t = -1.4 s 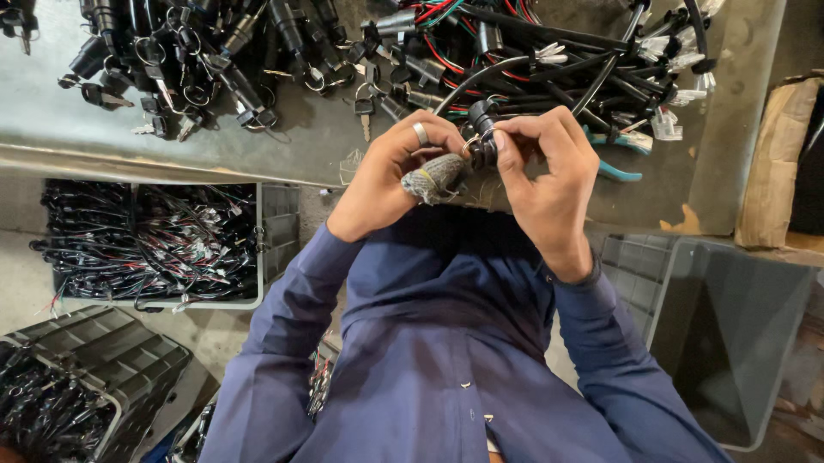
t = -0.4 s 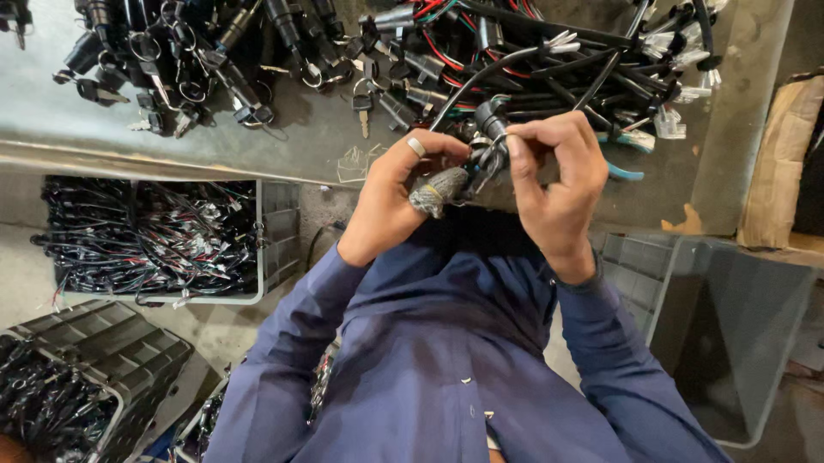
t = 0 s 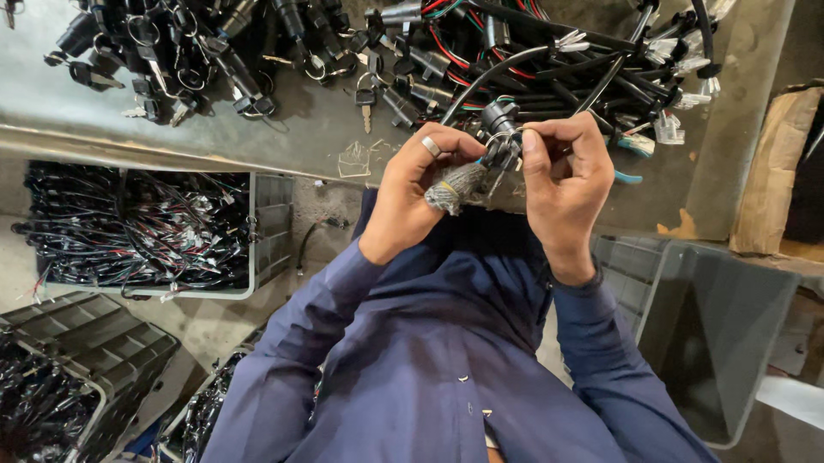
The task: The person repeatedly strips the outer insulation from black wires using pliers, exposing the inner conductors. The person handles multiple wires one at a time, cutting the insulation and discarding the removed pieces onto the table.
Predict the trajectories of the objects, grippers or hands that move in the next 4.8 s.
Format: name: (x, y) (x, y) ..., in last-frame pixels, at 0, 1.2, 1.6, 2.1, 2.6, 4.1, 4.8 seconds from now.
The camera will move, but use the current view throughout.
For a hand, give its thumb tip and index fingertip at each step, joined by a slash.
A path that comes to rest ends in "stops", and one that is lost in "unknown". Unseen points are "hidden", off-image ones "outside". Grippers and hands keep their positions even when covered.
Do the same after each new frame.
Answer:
black ignition switch with cable: (474, 170) (484, 190) (499, 188) (474, 173) (401, 192) (534, 249) (528, 232)
black ignition switch with cable: (500, 122) (500, 127) (508, 129) (493, 117) (479, 125) stops
left hand: (477, 177)/(475, 148) (473, 184)/(512, 148) (495, 191)/(502, 168) (481, 178)/(479, 160) (374, 188)/(381, 185) (504, 269)/(509, 256) (484, 266)/(518, 218)
right hand: (527, 133)/(535, 133) (514, 155)/(521, 152) (537, 143)/(548, 142) (508, 186)/(502, 182) (472, 161)/(466, 147) (624, 233)/(581, 236) (518, 246)/(552, 210)

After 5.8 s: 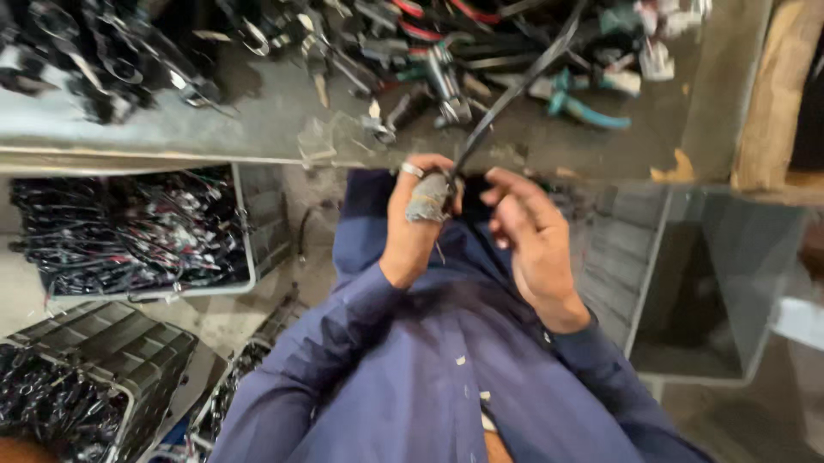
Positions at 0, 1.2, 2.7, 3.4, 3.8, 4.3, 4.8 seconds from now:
teal-handled needle-nose pliers: (564, 96) (555, 112) (503, 226) (498, 232) (491, 233) (564, 214) (558, 148)
black ignition switch with cable: (461, 167) (469, 169) (469, 201) (462, 191) (461, 192) (288, 176) hidden
black ignition switch with cable: (444, 80) (444, 80) (444, 80) (444, 80) (444, 80) (444, 80) (433, 65)
left hand: (453, 195)/(454, 170) (459, 186)/(456, 174) (457, 232)/(463, 206) (443, 206)/(441, 182) (437, 227)/(445, 185) (307, 180)/(331, 139) (457, 126)/(478, 102)
right hand: (496, 209)/(488, 181) (553, 146)/(592, 118) (530, 241)/(517, 207) (502, 243)/(509, 221) (488, 252)/(493, 226) (537, 201)/(552, 184) (593, 171)/(579, 136)

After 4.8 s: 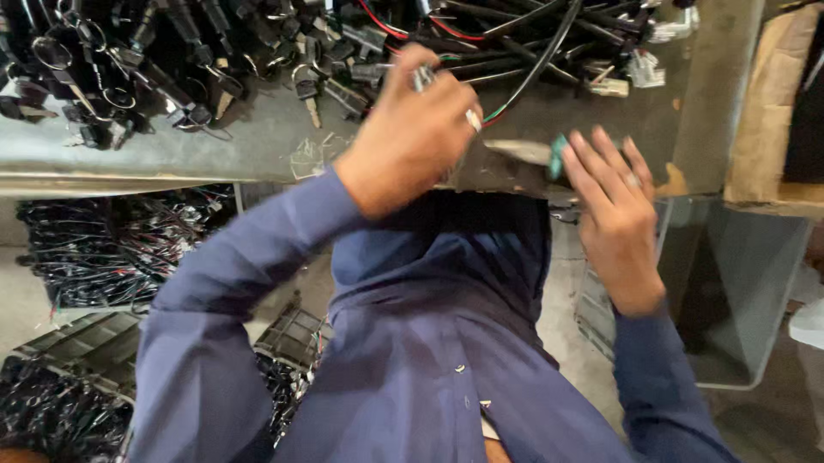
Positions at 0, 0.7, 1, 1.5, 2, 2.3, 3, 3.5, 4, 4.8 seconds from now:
teal-handled needle-nose pliers: (551, 157) (554, 109) (554, 109) (554, 109) (554, 109) (554, 109) (554, 109) (554, 109) (554, 109) (550, 265)
black ignition switch with cable: (425, 80) (504, 225) (530, 251) (506, 213) (498, 219) (503, 224) (508, 231) (474, 202) (507, 254) (483, 203)
left hand: (451, 138)/(470, 114) (486, 244)/(500, 221) (514, 265)/(517, 241) (483, 254)/(483, 213) (473, 242)/(480, 202) (474, 254)/(490, 213) (464, 271)/(499, 218) (470, 218)/(474, 197) (515, 270)/(518, 232) (472, 213)/(468, 193)
right hand: (589, 178)/(572, 144) (819, 123)/(722, 146) (659, 159)/(604, 169) (518, 205)/(514, 202) (498, 232)/(519, 191) (505, 240)/(531, 192) (496, 239)/(515, 168) (483, 265)/(485, 221) (502, 281)/(497, 254) (529, 278)/(538, 250)

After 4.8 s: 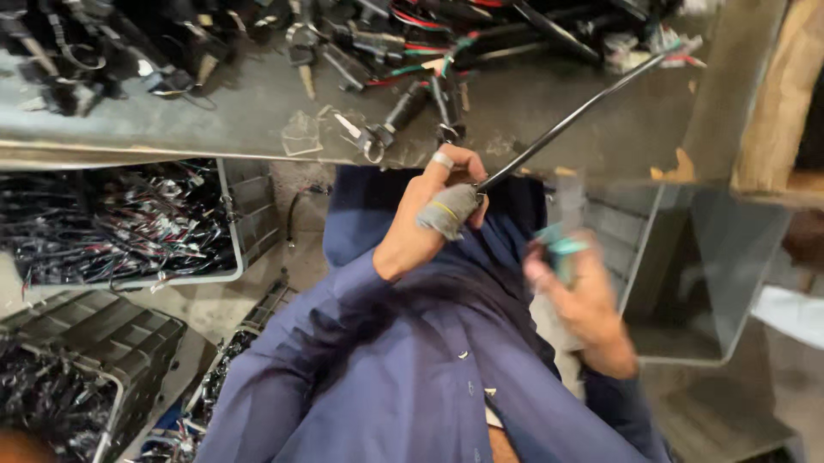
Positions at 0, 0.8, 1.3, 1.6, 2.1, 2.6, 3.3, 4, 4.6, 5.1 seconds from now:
teal-handled needle-nose pliers: (554, 251) (519, 227) (506, 213) (504, 222) (494, 222) (493, 222) (631, 77) stops
black ignition switch with cable: (487, 185) (476, 234) (459, 189) (460, 198) (453, 178) (466, 202) hidden hidden hidden hidden
black ignition switch with cable: hidden hidden hidden hidden hidden hidden hidden (565, 211) (516, 200) (502, 217)
left hand: (475, 195)/(471, 174) (464, 248)/(482, 204) (457, 221)/(454, 191) (457, 221)/(453, 202) (430, 217)/(432, 185) (442, 247)/(450, 196) unknown
right hand: (528, 263)/(538, 234) (515, 224)/(512, 198) (530, 233)/(515, 193) (523, 243)/(501, 205) (493, 239)/(500, 213) (480, 230)/(483, 210) (583, 138)/(585, 97) (728, 152)/(668, 161) (546, 197)/(529, 189) (496, 231)/(516, 196)

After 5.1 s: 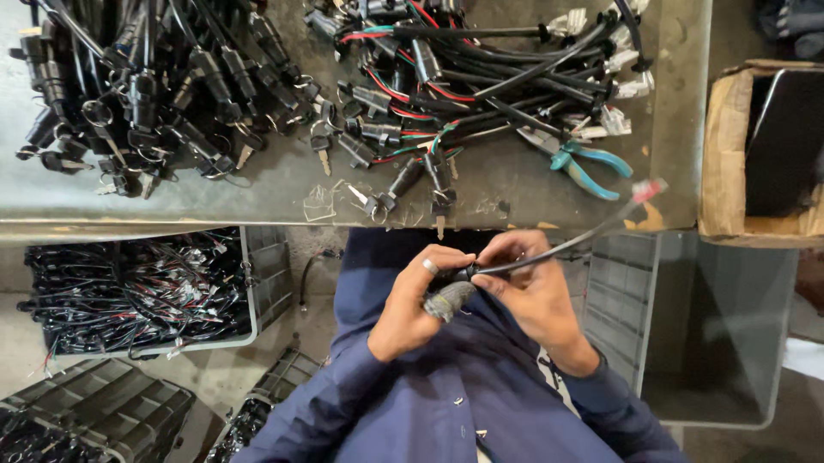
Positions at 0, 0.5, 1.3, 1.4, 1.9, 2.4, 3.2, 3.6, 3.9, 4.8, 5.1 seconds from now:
teal-handled needle-nose pliers: (568, 156) (568, 156) (568, 156) (568, 156) (576, 215) (502, 277) (486, 276) (486, 279) (475, 279) (478, 287) (542, 219)
black ignition switch with cable: (483, 270) (484, 262) (489, 280) (500, 261) (441, 214) (470, 271) (450, 255) (442, 255) (438, 246) (450, 276) (167, 138)
left hand: (466, 298)/(471, 259) (467, 288)/(462, 255) (481, 278)/(489, 261) (479, 266)/(489, 251) (434, 225)/(429, 215) (468, 294)/(474, 252) (442, 287)/(439, 259) (440, 278)/(434, 261) (422, 277)/(419, 253) (442, 319)/(443, 267) (268, 189)/(202, 152)
right hand: (480, 283)/(494, 251) (484, 274)/(497, 235) (487, 295)/(480, 278) (488, 287)/(482, 271) (563, 232)/(584, 218) (508, 285)/(499, 254) (509, 291)/(491, 261) (499, 293)/(486, 271) (481, 289)/(481, 272) (471, 289)/(461, 273) (533, 235)/(544, 210)

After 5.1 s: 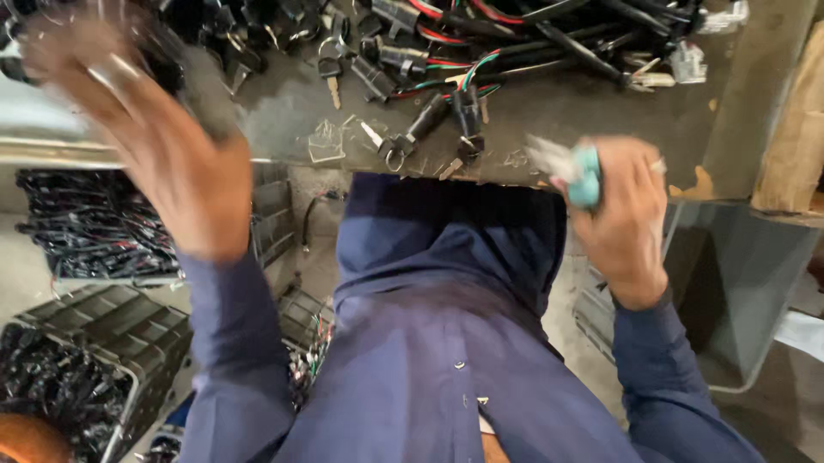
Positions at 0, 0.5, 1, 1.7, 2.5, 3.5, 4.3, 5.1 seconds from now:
teal-handled needle-nose pliers: (579, 174) (578, 114) (615, 121) (615, 121) (615, 121) (615, 121) (615, 121) (518, 238)
black ignition switch with cable: (142, 51) (227, 68) stops
black ignition switch with cable: (466, 112) (479, 67) (530, 199) (550, 217) (508, 215) (478, 189) (497, 212) (489, 210)
left hand: (268, 124)/(187, 72) (498, 109)/(495, 83) (522, 223)/(522, 204) (498, 255)/(518, 227) (480, 233)/(491, 200) (470, 207)/(465, 181) (486, 207)/(491, 196) (480, 224)/(489, 190)
right hand: (569, 192)/(586, 164) (587, 159)/(588, 131) outside/(795, 38) outside/(787, 117) (515, 222)/(519, 208) (489, 241)/(487, 204) (567, 187)/(583, 172) (530, 269)/(516, 218)

